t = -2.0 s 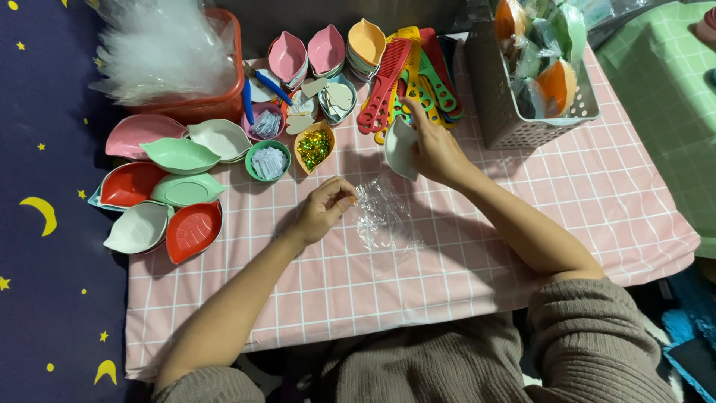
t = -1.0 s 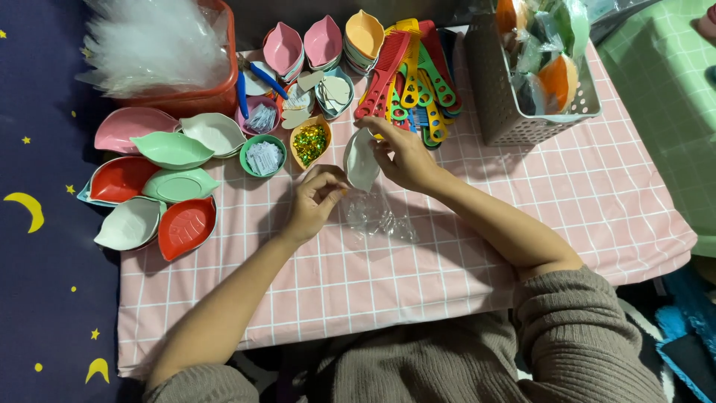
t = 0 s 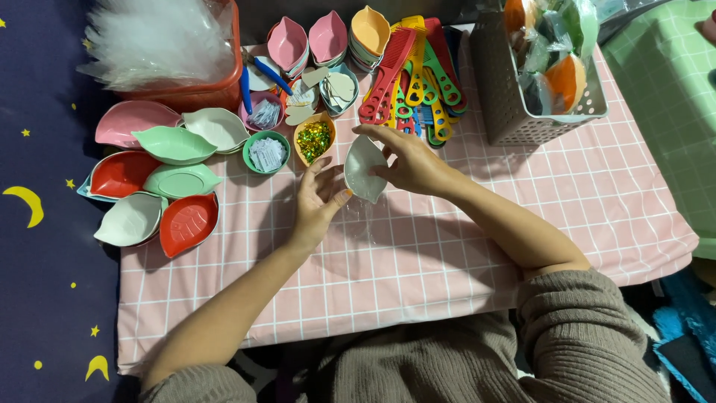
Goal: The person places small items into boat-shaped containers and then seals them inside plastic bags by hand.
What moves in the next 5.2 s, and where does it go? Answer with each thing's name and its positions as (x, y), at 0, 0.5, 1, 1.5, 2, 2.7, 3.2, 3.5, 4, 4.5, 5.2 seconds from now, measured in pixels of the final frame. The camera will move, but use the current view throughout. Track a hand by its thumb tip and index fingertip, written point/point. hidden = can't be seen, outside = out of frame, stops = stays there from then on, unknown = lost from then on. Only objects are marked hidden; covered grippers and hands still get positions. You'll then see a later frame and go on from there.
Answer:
white leaf-shaped dish: (365, 169) (369, 180) (366, 185) (345, 204) (308, 221) (312, 213) (335, 194) (355, 180) (357, 178) (355, 176) (349, 189)
clear plastic bag: (364, 222) (372, 229) (368, 234) (341, 248) (298, 266) (303, 258) (336, 239) (357, 219) (360, 218) (359, 216) (355, 212)
small white paper label: hidden hidden hidden hidden hidden hidden (344, 134) (350, 148) (348, 170) (353, 180) (349, 192)
left hand: (351, 190)/(329, 158) (358, 198)/(345, 164) (355, 195)/(343, 168) (334, 204)/(333, 185) (297, 220)/(297, 201) (300, 214)/(300, 194) (319, 197)/(318, 175) (346, 183)/(340, 159) (347, 181)/(337, 159) (342, 178)/(335, 158) (337, 178)/(331, 159)
right hand: (373, 168)/(356, 124) (378, 152)/(372, 147) (373, 158)/(366, 150) (356, 157)/(352, 160) (279, 150)/(274, 142) (268, 151)/(272, 142) (354, 135)/(353, 124) (361, 144)/(363, 143) (364, 159)/(360, 161) (362, 148)/(354, 135) (353, 171)/(350, 168)

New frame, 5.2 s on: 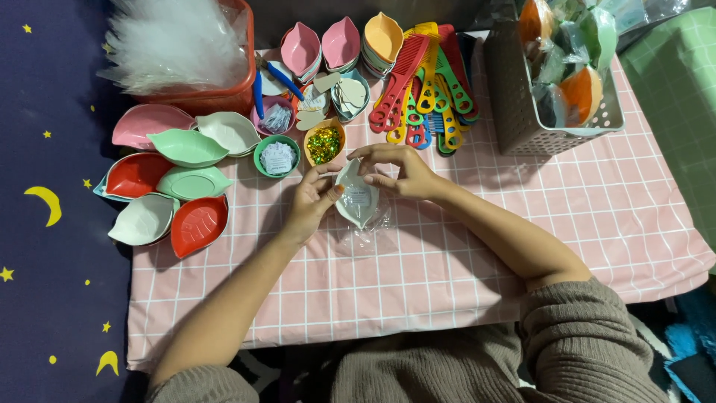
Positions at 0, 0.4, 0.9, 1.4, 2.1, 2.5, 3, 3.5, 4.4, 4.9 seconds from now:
white leaf-shaped dish: (357, 195) (357, 203) (360, 205) (359, 217) (353, 215) (355, 217) (352, 213) (357, 209) (359, 222) (359, 225)
small white paper label: (357, 198) (358, 205) (359, 204) (359, 220) (353, 216) (355, 219) (354, 214) (358, 211) (361, 225) (362, 229)
left hand: (345, 183)/(340, 165) (346, 185)/(340, 167) (342, 186)/(339, 162) (344, 186)/(343, 165) (343, 181)/(348, 167) (348, 191)/(352, 185) (343, 184)/(349, 176) (339, 185)/(339, 181) (351, 192)/(353, 189) (350, 194)/(352, 191)
right hand: (362, 178)/(358, 175) (359, 182)/(358, 183) (357, 172)/(356, 174) (362, 169)/(361, 175) (359, 175)/(363, 172) (359, 176)/(362, 176) (364, 167)/(365, 147) (366, 167)/(367, 189) (359, 183)/(359, 199) (355, 190)/(356, 204)

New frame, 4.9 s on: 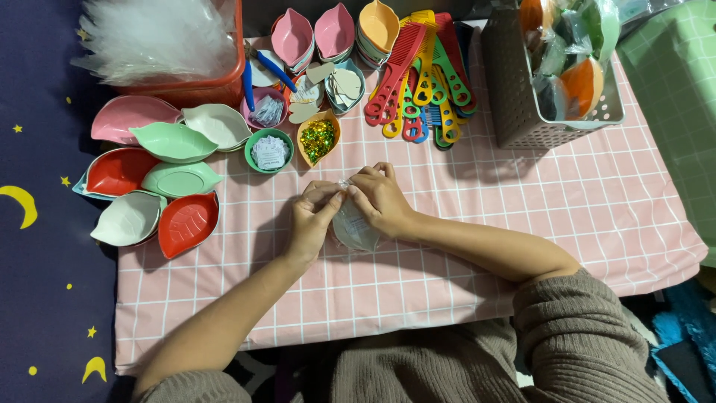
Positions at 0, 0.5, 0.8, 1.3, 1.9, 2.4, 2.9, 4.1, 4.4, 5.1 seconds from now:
white leaf-shaped dish: (355, 223) (361, 221) (364, 225) (367, 226) (380, 229) hidden hidden hidden (369, 238) (363, 244)
clear plastic bag: (355, 222) (360, 223) (362, 228) (365, 228) (375, 232) (376, 230) (353, 222) (357, 219) (369, 240) (363, 247)
small white paper label: (358, 226) hidden hidden hidden hidden hidden hidden hidden hidden (361, 258)
left hand: (345, 191)/(347, 187) (340, 187)/(340, 185) (336, 189)/(337, 189) (340, 187)/(337, 187) (346, 191)/(342, 189) (345, 195)/(340, 191) (349, 200)/(345, 197) (363, 211)/(362, 214) (362, 213)/(375, 210) (350, 212)/(360, 215)
right hand: (350, 187)/(351, 200) (348, 187)/(349, 196) (347, 198)/(352, 204) (349, 200)/(352, 202) (350, 205)/(353, 205) (354, 200)/(356, 201) (351, 221)/(357, 211) (344, 198)/(331, 200) (352, 203)/(337, 206) (348, 205)/(338, 213)

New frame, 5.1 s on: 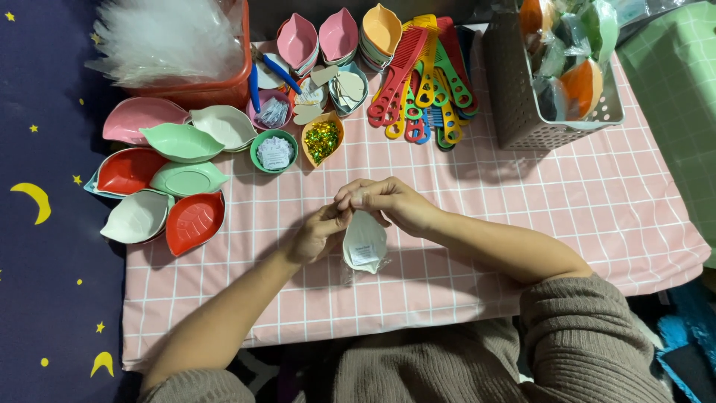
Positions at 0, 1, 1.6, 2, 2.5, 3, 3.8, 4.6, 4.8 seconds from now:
white leaf-shaped dish: (365, 241) (372, 248) (369, 243) (353, 227) (353, 224) (355, 219) (351, 200) stops
clear plastic bag: (365, 243) (372, 248) (369, 242) (353, 226) (353, 223) (354, 219) (349, 198) stops
small white paper label: (362, 254) (372, 258) (371, 252) (356, 236) (356, 234) (359, 227) (358, 204) (359, 213) (356, 212)
gold twist tie: hidden hidden hidden hidden hidden hidden (328, 137) (332, 172) (327, 173)
left hand: (352, 209)/(361, 212) (375, 225)/(380, 224) (357, 212)/(363, 212) (341, 193)/(348, 204) (341, 190)/(346, 199) (342, 189)/(351, 194) (338, 181)/(335, 177) (335, 183)/(333, 178) (329, 181)/(327, 175)
right hand: (350, 202)/(340, 209) (357, 213)/(355, 215) (359, 195)/(343, 192) (338, 142)/(336, 139) (317, 130)/(314, 124) (325, 127)/(329, 123) (325, 139)/(328, 134) (341, 170)/(340, 171) (335, 177)/(336, 178)

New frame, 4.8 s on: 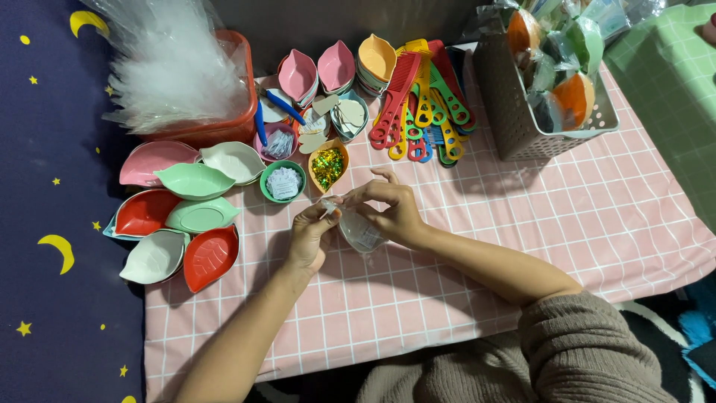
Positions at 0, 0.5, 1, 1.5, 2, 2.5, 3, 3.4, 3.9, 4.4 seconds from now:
white leaf-shaped dish: (361, 228) (359, 231) (359, 232) (359, 237) (358, 237) (358, 242) (356, 244) (351, 238) (363, 227) (360, 226)
clear plastic bag: (360, 228) (359, 231) (359, 232) (359, 237) (358, 238) (358, 242) (356, 244) (351, 238) (363, 227) (360, 226)
small white paper label: (368, 237) (367, 241) (366, 245) (364, 249) (363, 247) (359, 253) (354, 254) (349, 252) (364, 235) (360, 234)
left hand: (340, 209)/(337, 203) (341, 209)/(339, 202) (344, 211)/(339, 205) (341, 208)/(337, 202) (338, 204)/(334, 194) (343, 210)/(337, 193) (347, 210)/(329, 199) (342, 206)/(327, 195) (352, 219)/(341, 194) (345, 220)/(332, 194)
right hand: (347, 207)/(348, 209) (350, 202)/(349, 207) (348, 207)/(347, 204) (345, 205)/(345, 206) (344, 205)/(346, 187) (344, 214)/(343, 199) (343, 217)/(343, 210) (343, 208)/(345, 201) (352, 195)/(352, 191) (353, 192)/(355, 190)

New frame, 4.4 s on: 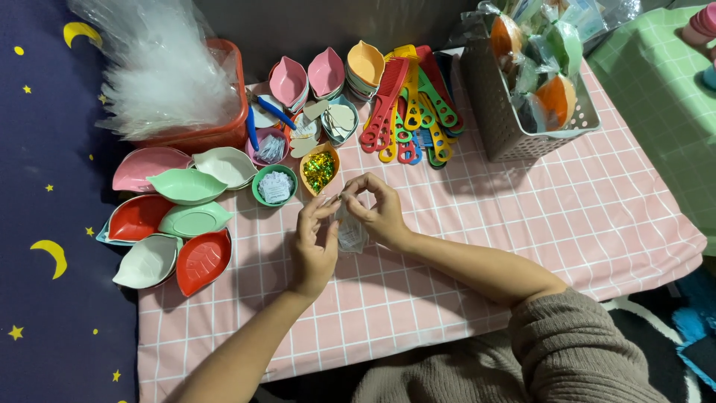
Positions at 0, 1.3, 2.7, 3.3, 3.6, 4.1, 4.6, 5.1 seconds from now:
white leaf-shaped dish: (350, 228) (354, 228) (631, 72) (578, 81) (587, 85) stops
clear plastic bag: (350, 228) (354, 228) (634, 71) (578, 78) (588, 82) stops
left hand: (335, 223)/(322, 197) (342, 217)/(345, 199) (366, 244)/(366, 204) (366, 245)/(365, 205) (366, 245)/(364, 203) (365, 243)/(365, 204) (367, 244)/(362, 209) (367, 242)/(362, 211)
right hand: (343, 195)/(345, 193) (343, 194)/(344, 188) (701, 42)/(706, 44) (578, 65)/(587, 63) (582, 66)/(594, 55) (624, 41)/(620, 40) (387, 169)/(381, 151) (360, 155)/(358, 130)

